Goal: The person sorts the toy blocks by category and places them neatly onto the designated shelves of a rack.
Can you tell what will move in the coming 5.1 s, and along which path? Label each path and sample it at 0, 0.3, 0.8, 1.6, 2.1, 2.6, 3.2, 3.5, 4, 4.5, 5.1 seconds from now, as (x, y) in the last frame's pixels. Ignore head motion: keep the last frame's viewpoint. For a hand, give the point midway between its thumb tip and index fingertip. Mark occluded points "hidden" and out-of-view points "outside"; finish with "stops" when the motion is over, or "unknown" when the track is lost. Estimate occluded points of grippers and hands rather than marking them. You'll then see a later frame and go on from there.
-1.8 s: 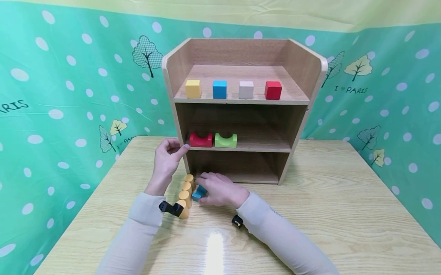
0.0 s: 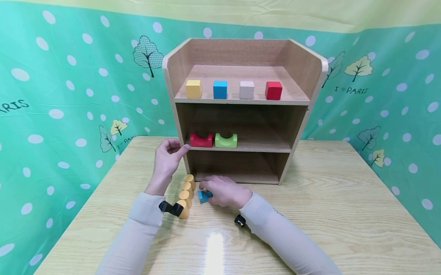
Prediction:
blue arch block: (206, 196) (207, 195) (208, 195) (210, 194) (214, 192) (220, 184) (228, 179) (232, 175) (240, 168) (251, 159) (256, 150)
right hand: (202, 198) (203, 197) (203, 197) (204, 195) (208, 193) (215, 187) (222, 181) (226, 178) (234, 170) (244, 161) (249, 152)

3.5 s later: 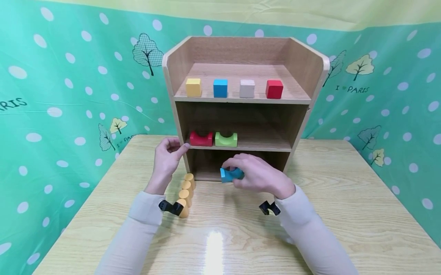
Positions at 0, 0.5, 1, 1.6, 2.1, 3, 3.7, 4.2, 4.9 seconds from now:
blue arch block: (232, 174) (240, 167) (251, 158) (257, 149) (258, 143) stops
right hand: (226, 177) (234, 169) (244, 161) (250, 152) (253, 144) (253, 142) (255, 142) (255, 142) (241, 157)

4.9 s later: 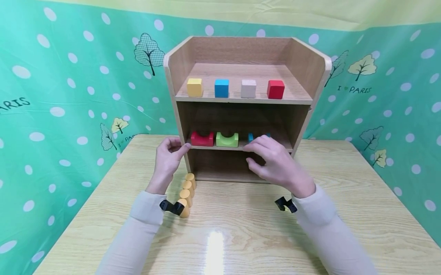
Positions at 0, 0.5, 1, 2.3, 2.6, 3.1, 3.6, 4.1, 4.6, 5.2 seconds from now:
right hand: (242, 158) (227, 168) (218, 177) (195, 183) (194, 183) (191, 181) (189, 180) stops

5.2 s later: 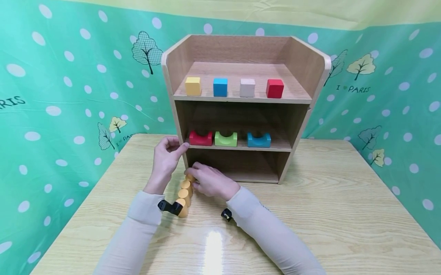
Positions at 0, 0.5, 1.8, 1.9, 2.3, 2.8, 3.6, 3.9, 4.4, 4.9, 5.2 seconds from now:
orange cylinder block: (190, 179) (193, 181) (197, 177) (197, 175) (200, 170) stops
right hand: (186, 182) (188, 182) (192, 176) (193, 174) (195, 169) (197, 167) (197, 167) (197, 167) (198, 167) (196, 168) (191, 171)

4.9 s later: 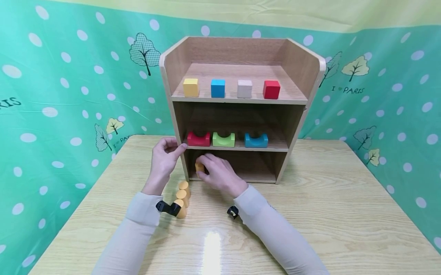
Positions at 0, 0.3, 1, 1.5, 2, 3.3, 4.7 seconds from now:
orange cylinder block: (185, 187) (185, 187) (185, 187) (185, 187) (185, 188) (190, 189) (197, 187)
right hand: (194, 169) (190, 172) (182, 186) (179, 191) (180, 191) (185, 190) (192, 188)

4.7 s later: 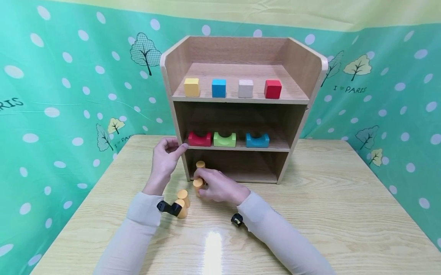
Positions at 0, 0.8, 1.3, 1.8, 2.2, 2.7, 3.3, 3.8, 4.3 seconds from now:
orange cylinder block: (198, 187) (204, 181) (207, 178) (210, 176) (213, 172) stops
right hand: (193, 188) (200, 182) (203, 178) (205, 175) (207, 171) (210, 168) stops

